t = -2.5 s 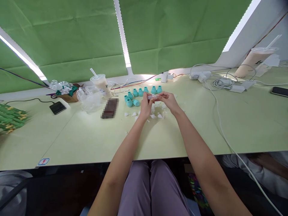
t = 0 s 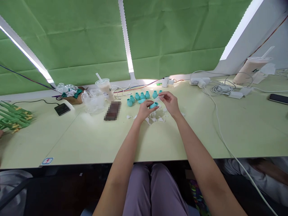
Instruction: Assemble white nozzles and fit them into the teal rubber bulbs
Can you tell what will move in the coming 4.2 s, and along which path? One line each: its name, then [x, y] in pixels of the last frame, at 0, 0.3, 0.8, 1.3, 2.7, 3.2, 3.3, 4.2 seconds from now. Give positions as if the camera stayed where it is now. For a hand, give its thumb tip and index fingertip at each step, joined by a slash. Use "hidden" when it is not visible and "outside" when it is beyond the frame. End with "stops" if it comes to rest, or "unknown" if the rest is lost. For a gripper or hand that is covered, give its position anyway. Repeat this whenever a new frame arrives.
teal rubber bulb: [153, 106] [154, 107] [152, 108] [154, 109] [199, 97] [202, 100] stops
white nozzle with clear cap: [159, 97] [157, 102] [158, 103] [159, 107] [203, 90] [208, 93] stops
left hand: [158, 107]/[156, 105] [157, 106]/[154, 110] [157, 108]/[153, 109] [158, 112]/[153, 111] [150, 105]/[149, 99] [149, 107]/[150, 104] [148, 107]/[149, 103] [147, 108]/[148, 105]
right hand: [160, 97]/[159, 96] [158, 98]/[156, 99] [155, 105]/[155, 103] [157, 109]/[157, 108] [197, 96]/[201, 94] [200, 101]/[204, 98] [202, 97]/[213, 92] [154, 126]/[152, 122]

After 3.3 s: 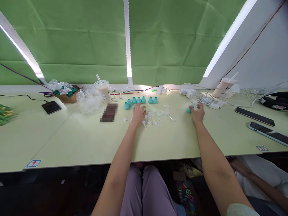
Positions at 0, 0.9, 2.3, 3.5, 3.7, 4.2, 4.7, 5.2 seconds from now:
white nozzle with clear cap: hidden hidden [152, 118] [151, 111] [151, 112] stops
left hand: [145, 111]/[146, 108] [144, 111]/[145, 109] [126, 130]/[126, 127] [150, 113]/[150, 110] [152, 115]/[152, 111] [155, 113]/[151, 112] [154, 112]/[151, 111] [153, 114]/[153, 113]
right hand: [190, 106]/[199, 102] [150, 128]/[148, 125] [152, 116]/[151, 115] [153, 110]/[152, 110] [153, 111]/[152, 110] [152, 110]/[152, 111] [152, 111]/[152, 110] [153, 114]/[153, 112]

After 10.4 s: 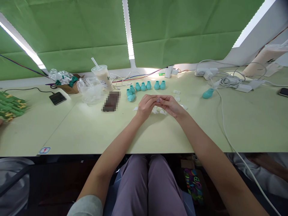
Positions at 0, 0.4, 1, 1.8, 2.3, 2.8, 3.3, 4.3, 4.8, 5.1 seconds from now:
white nozzle with clear cap: [158, 100] [158, 99] [158, 100] [127, 90] [129, 90] [134, 92] [150, 99] [162, 95] [160, 97] [162, 98]
left hand: [157, 101]/[159, 99] [155, 100]/[158, 97] [157, 101]/[159, 100] [124, 85]/[128, 87] [129, 87]/[131, 89] [137, 92]/[135, 91] [149, 98]/[152, 98] [144, 108]/[146, 108] [140, 108]/[140, 105] [139, 106]/[141, 105]
right hand: [159, 100]/[155, 98] [159, 99]/[154, 100] [158, 102]/[155, 101] [151, 114]/[150, 110] [136, 122]/[129, 118] [142, 108]/[139, 99] [150, 100]/[150, 97] [161, 96]/[160, 94] [159, 99]/[158, 97] [161, 100]/[159, 97]

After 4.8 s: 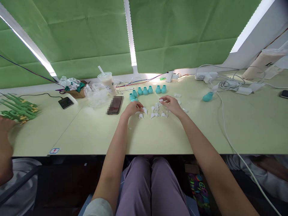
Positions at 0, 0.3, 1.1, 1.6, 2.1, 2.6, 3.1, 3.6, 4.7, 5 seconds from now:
white nozzle with clear cap: hidden hidden hidden hidden [175, 106] [173, 103] [173, 101] [169, 100] [158, 100] [158, 99]
left hand: [143, 110]/[142, 108] [142, 108]/[144, 107] [143, 109]/[143, 108] [140, 107]/[141, 107] [136, 101]/[138, 99] [141, 101]/[139, 97] [158, 108]/[161, 103] [154, 107]/[156, 106] [157, 100]/[158, 99] [157, 100]/[159, 98]
right hand: [161, 102]/[160, 100] [163, 103]/[161, 101] [148, 116]/[146, 116] [178, 107]/[177, 106] [176, 106]/[175, 107] [171, 103]/[172, 103] [173, 101]/[170, 101] [168, 101]/[167, 101] [158, 99]/[159, 99] [158, 98]/[160, 94]

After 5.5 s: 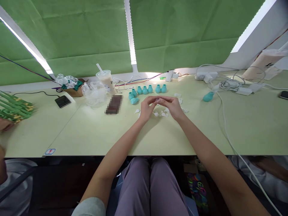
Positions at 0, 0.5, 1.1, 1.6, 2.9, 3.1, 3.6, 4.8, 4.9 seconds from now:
white nozzle with clear cap: [159, 100] [158, 99] [158, 99] [158, 100] [160, 100] [158, 99] [168, 95] [159, 104] [157, 103]
left hand: [159, 100]/[160, 97] [160, 101]/[159, 97] [159, 100]/[158, 98] [158, 100]/[158, 99] [160, 101]/[160, 98] [156, 99]/[155, 92] [147, 111]/[147, 109] [158, 105]/[162, 103] [155, 103]/[159, 101]
right hand: [160, 99]/[157, 96] [160, 99]/[157, 95] [159, 99]/[157, 100] [160, 101]/[157, 101] [159, 100]/[157, 98] [160, 98]/[158, 95] [171, 92]/[169, 92] [159, 101]/[156, 102] [159, 100]/[156, 101]

